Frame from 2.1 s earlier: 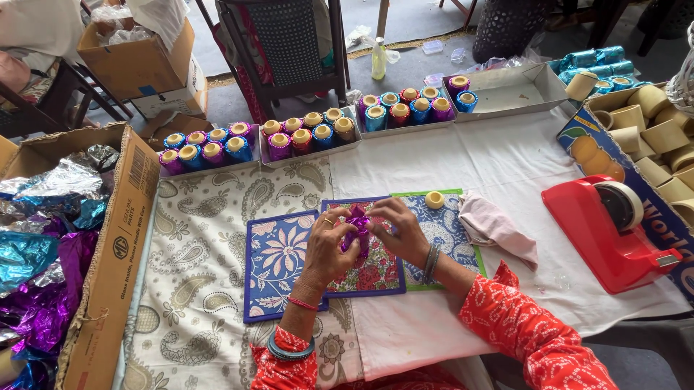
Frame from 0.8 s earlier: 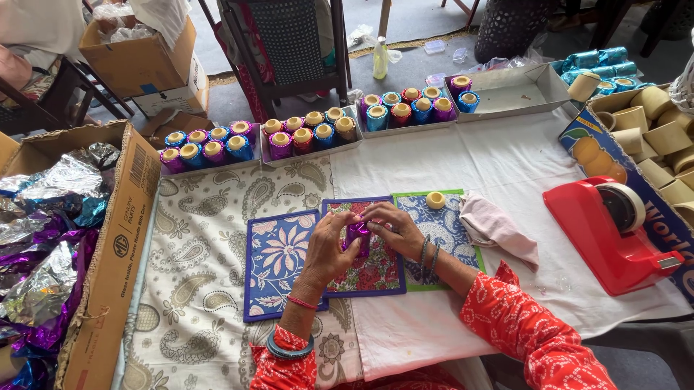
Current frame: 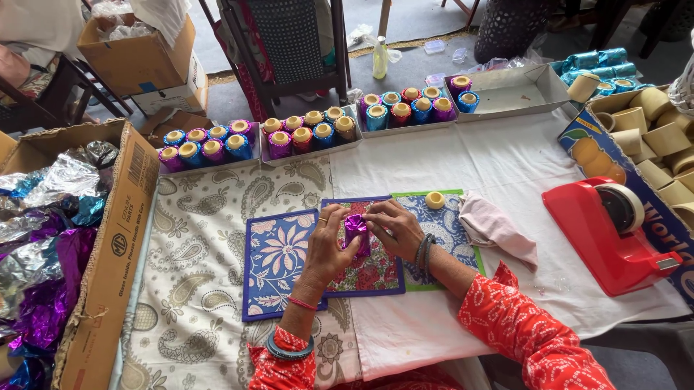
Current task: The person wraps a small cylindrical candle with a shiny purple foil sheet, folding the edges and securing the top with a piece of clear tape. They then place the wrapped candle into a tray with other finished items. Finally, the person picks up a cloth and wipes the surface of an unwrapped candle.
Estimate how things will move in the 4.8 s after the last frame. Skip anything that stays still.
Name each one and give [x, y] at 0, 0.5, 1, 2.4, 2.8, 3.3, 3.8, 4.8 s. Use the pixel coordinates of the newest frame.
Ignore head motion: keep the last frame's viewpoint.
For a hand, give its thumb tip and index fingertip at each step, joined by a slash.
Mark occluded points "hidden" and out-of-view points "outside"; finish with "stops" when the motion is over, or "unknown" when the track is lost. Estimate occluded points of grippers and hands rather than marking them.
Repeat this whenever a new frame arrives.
left hand: [359, 238]/[348, 209] [356, 239]/[347, 218] [356, 241]/[348, 223] [359, 242]/[350, 221] [356, 242]/[348, 223] [359, 242]/[350, 224] [360, 245]/[358, 231] [335, 220]/[337, 216]
right hand: [368, 224]/[364, 216] [368, 225]/[363, 217] [368, 228]/[361, 218] [367, 230]/[363, 225] [371, 224]/[365, 217] [366, 240]/[360, 230] [363, 240]/[360, 230] [372, 218]/[368, 207]

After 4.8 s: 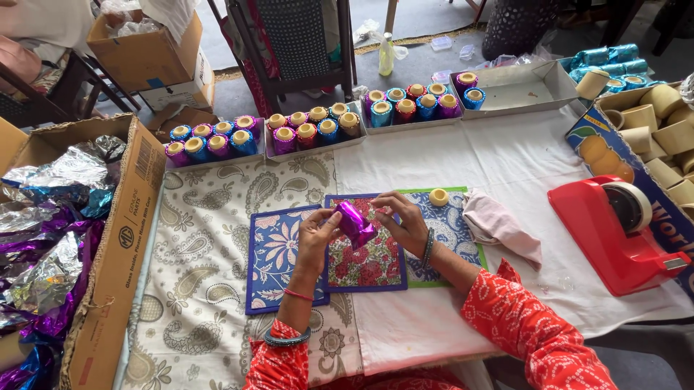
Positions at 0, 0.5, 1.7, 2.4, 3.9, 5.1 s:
left hand: [339, 216]/[341, 212] [338, 215]/[341, 215] [350, 219]/[355, 215] [358, 228]/[354, 211] [351, 231]/[360, 208] [361, 235]/[361, 210]
right hand: [376, 215]/[372, 203] [371, 224]/[364, 210] [365, 242]/[360, 208] [368, 234]/[363, 206] [370, 225]/[362, 209] [370, 224]/[364, 212]

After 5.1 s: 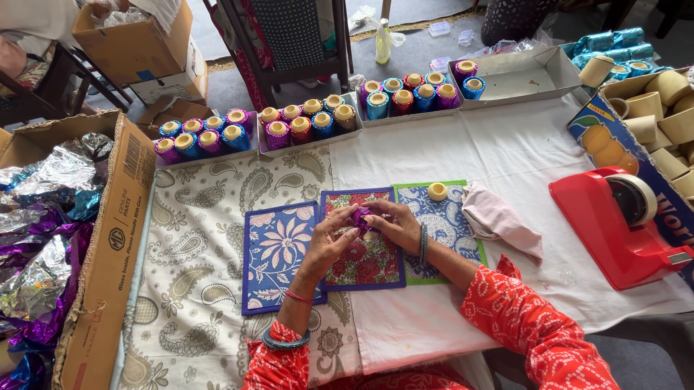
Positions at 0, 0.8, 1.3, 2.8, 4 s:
right hand: [367, 219]/[360, 206] [366, 220]/[360, 207] [363, 225]/[359, 209] [360, 235]/[358, 212] [363, 229]/[359, 210]

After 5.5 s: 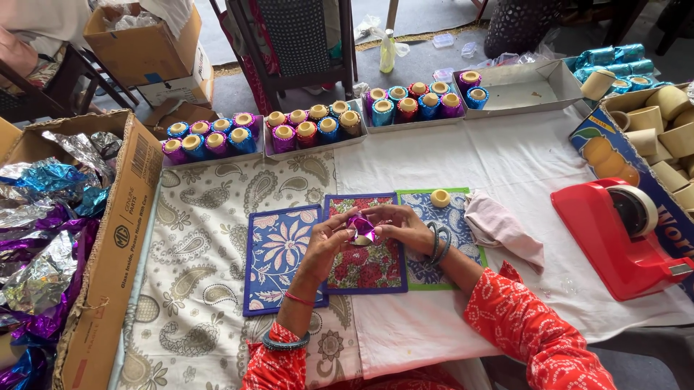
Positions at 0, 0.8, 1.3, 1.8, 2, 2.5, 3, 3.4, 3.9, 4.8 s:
left hand: [351, 232]/[357, 209] [352, 230]/[358, 209] [357, 229]/[359, 207] [352, 226]/[356, 209] [347, 223]/[352, 208] [355, 227]/[356, 208] [362, 233]/[360, 209] [355, 227]/[355, 206] [365, 234]/[363, 209] [369, 237]/[362, 211]
right hand: [376, 229]/[363, 211] [375, 232]/[363, 211] [368, 228]/[361, 210] [370, 223]/[366, 207] [364, 235]/[361, 206] [363, 237]/[363, 210] [367, 233]/[369, 217] [367, 234]/[362, 215] [372, 231]/[370, 218] [369, 228]/[368, 219]

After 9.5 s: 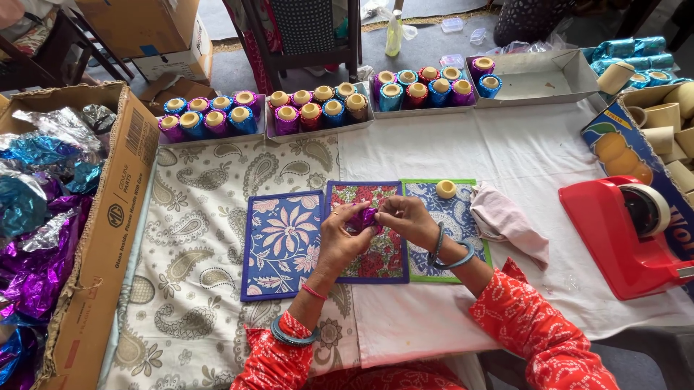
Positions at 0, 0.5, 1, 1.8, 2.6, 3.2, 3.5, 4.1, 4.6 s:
purple foil-wrapped candle: [364, 219] [367, 216] [362, 221] [355, 206] [357, 204] [354, 201] [352, 207] [360, 202] [360, 197]
piece of clear tape: hidden hidden hidden outside outside [681, 275] [591, 252] [398, 203] [364, 194]
left hand: [373, 228]/[368, 202] [372, 223]/[370, 201] [363, 226]/[361, 205] [353, 208]/[352, 193] [356, 208]/[356, 192] [357, 206]/[356, 190] [352, 210]/[349, 191] [362, 205]/[358, 186] [364, 200]/[359, 183]
right hand: [377, 216]/[382, 219] [377, 213]/[384, 202] [553, 262]/[557, 252] outside outside [687, 283]/outside [693, 265]/[693, 274] [402, 208]/[402, 205] [369, 191]/[371, 192]

